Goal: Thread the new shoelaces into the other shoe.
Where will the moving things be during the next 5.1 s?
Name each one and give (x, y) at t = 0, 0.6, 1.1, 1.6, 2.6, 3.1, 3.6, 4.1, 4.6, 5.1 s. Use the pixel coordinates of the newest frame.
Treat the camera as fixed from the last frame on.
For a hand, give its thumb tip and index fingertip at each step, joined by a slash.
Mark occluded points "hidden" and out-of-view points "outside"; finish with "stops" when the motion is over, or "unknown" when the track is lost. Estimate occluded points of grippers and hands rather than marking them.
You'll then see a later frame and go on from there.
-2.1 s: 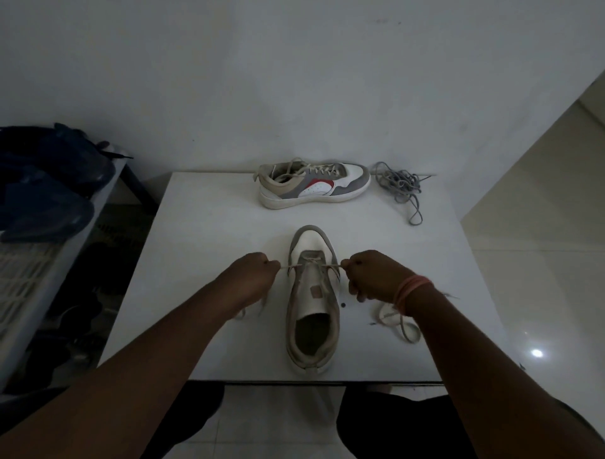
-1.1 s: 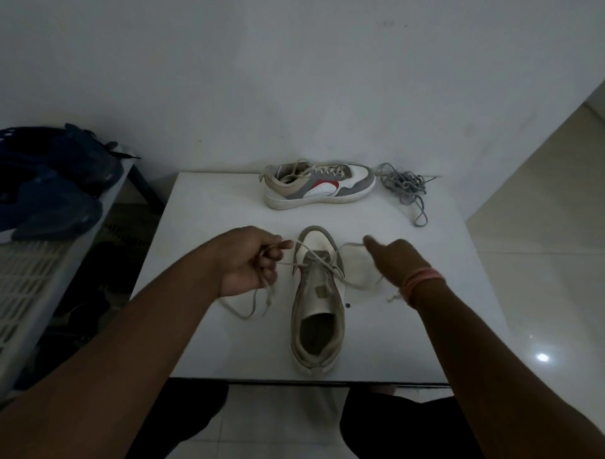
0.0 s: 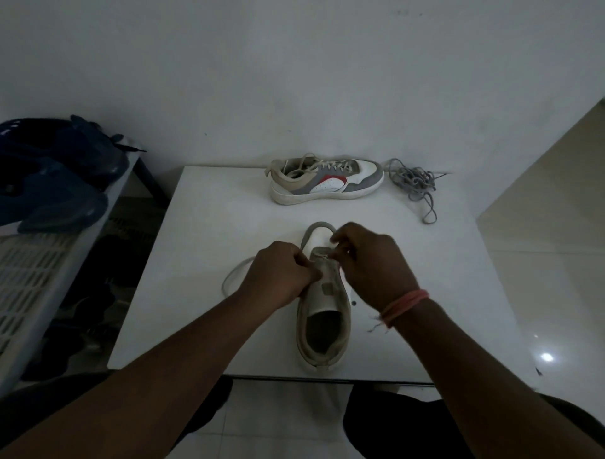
beige shoelace: (322, 254) (312, 264) (297, 262) (284, 258) (269, 274) (293, 262) (290, 260) (300, 249) (315, 255) (328, 263)
left hand: (322, 271)/(313, 271) (305, 269)/(312, 268) (262, 218)/(263, 215) (274, 177)/(279, 200) (309, 266)/(275, 280) (275, 263)/(258, 257) (292, 177)/(300, 188) (266, 210)/(279, 229) (312, 246)/(318, 240) (327, 261)/(327, 253)
right hand: (336, 249)/(329, 239) (323, 270)/(316, 271) (326, 277)/(336, 277) (323, 275)/(339, 281) (331, 265)/(344, 279) (331, 266)/(341, 274) (304, 242)/(302, 254) (351, 230)/(338, 243) (332, 259)/(332, 256) (331, 270)/(340, 261)

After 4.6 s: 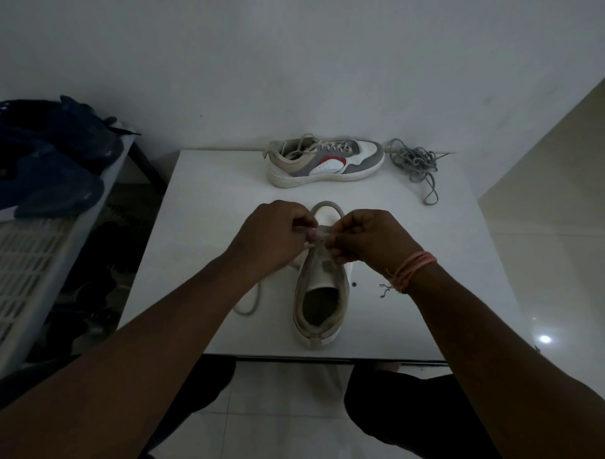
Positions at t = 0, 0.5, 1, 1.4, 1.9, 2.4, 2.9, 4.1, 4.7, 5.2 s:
beige shoelace: (315, 237) (328, 244) (334, 246) (331, 245) (330, 247) (334, 249) (334, 249) (323, 244) (340, 234) (333, 241)
left hand: (312, 227)/(317, 221) (327, 242)/(327, 235) (331, 243)/(329, 243) (328, 244)/(324, 236) (333, 260)/(310, 266) (332, 265)/(310, 267) (321, 263)/(304, 266) (285, 244)/(282, 244) (332, 196)/(349, 218) (299, 226)/(301, 249)
right hand: (332, 239)/(332, 237) (331, 251)/(340, 242) (342, 254)/(343, 245) (339, 244)/(337, 241) (385, 249)/(381, 239) (378, 247)/(383, 240) (385, 256)/(395, 247) (360, 251)/(362, 252) (355, 185)/(342, 198) (390, 204)/(379, 217)

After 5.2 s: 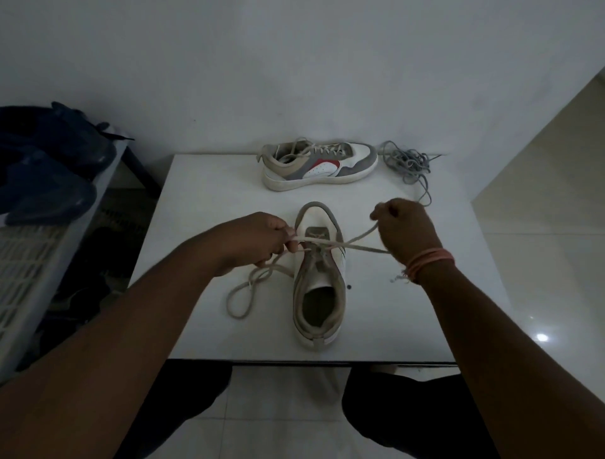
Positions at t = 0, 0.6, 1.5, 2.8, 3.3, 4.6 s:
beige shoelace: (326, 243) (316, 244) (310, 248) (305, 255) (300, 249) (303, 236)
left hand: (292, 230)/(295, 252) (322, 248)/(304, 248) (303, 254)/(308, 253) (300, 260)/(286, 268) (295, 215)/(278, 263) (245, 189)/(254, 183)
right hand: (382, 206)/(373, 219) (328, 242)/(324, 240) (314, 251)/(314, 254) (314, 260)/(337, 271) (314, 253)/(337, 265) (365, 175)/(364, 206)

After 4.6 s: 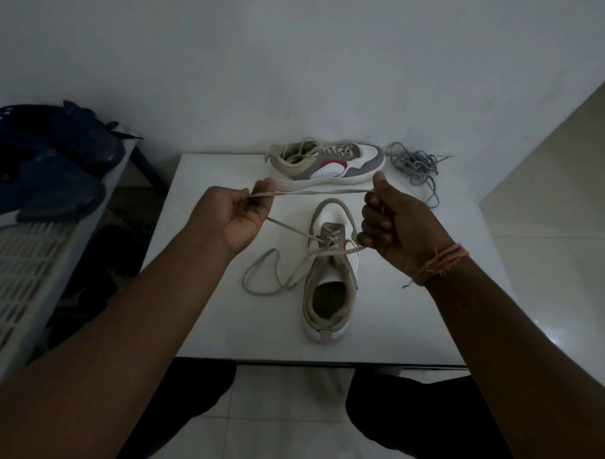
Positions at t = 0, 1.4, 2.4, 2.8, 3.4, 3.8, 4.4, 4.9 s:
beige shoelace: (312, 237) (334, 249) (341, 251) (334, 248) (340, 250) (329, 251) (335, 252) (336, 250)
left hand: (254, 189)/(263, 183) (333, 246)/(328, 240) (332, 243)/(326, 249) (331, 243)/(325, 253) (332, 253)/(306, 261) (335, 260)/(306, 268) (331, 258)/(305, 270) (329, 256)/(306, 267)
right hand: (375, 177)/(374, 207) (335, 252)/(342, 256) (348, 257)/(342, 255) (347, 260)/(340, 255) (403, 237)/(408, 244) (341, 248)/(341, 252) (377, 254)/(375, 258) (377, 252)/(375, 250)

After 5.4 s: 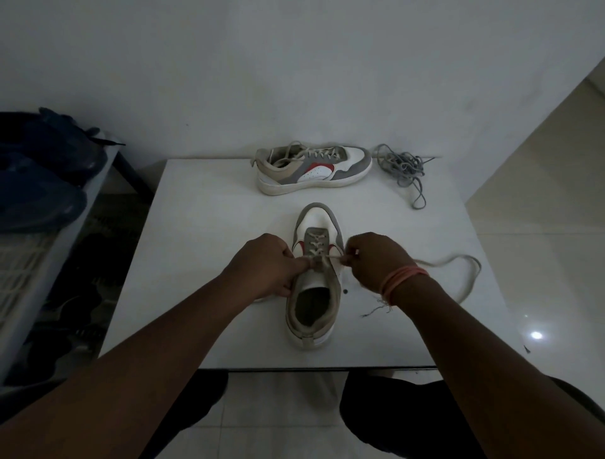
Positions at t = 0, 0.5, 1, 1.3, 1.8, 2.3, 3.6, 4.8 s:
beige shoelace: (323, 256) (315, 254) (314, 255) (339, 245) (331, 247) (304, 244) (304, 256) (300, 254)
left hand: (318, 259)/(296, 270) (296, 259)/(290, 263) (277, 259)/(270, 258) (329, 212)/(330, 235) (317, 237)/(321, 256) (255, 237)/(277, 238) (292, 268)/(295, 265) (274, 226)/(282, 230)
right hand: (344, 254)/(347, 259) (330, 255)/(333, 260) (345, 255)/(348, 261) (334, 211)/(316, 217) (386, 206)/(374, 204) (363, 218)/(389, 210) (309, 253)/(310, 255) (318, 266)/(322, 251)

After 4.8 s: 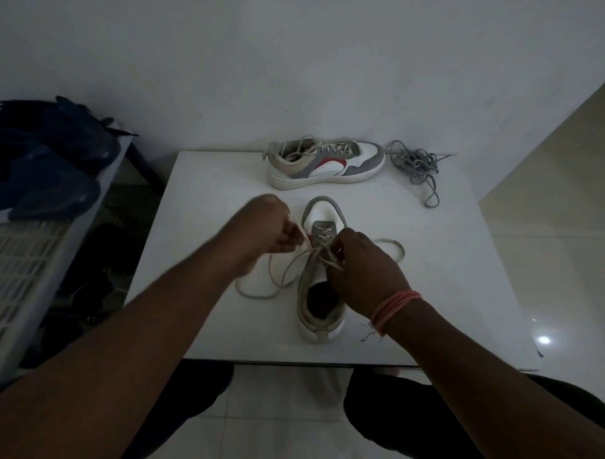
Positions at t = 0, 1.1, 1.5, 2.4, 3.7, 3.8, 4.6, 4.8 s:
beige shoelace: (311, 249) (312, 251) (308, 255) (311, 251) (320, 212) (312, 194) (321, 233) (319, 234)
left hand: (286, 220)/(293, 224) (315, 214)/(312, 230) (292, 228)/(273, 248) (297, 261)/(284, 256) (293, 176)/(316, 179) (290, 186)/(306, 178) (306, 220)/(317, 216) (331, 236)/(334, 216)
right hand: (329, 261)/(333, 247) (329, 251)/(350, 235) (331, 253)/(349, 246) (327, 254)/(346, 247) (308, 224)/(285, 242) (327, 208)/(313, 229) (344, 235)/(337, 232) (337, 245)/(333, 234)

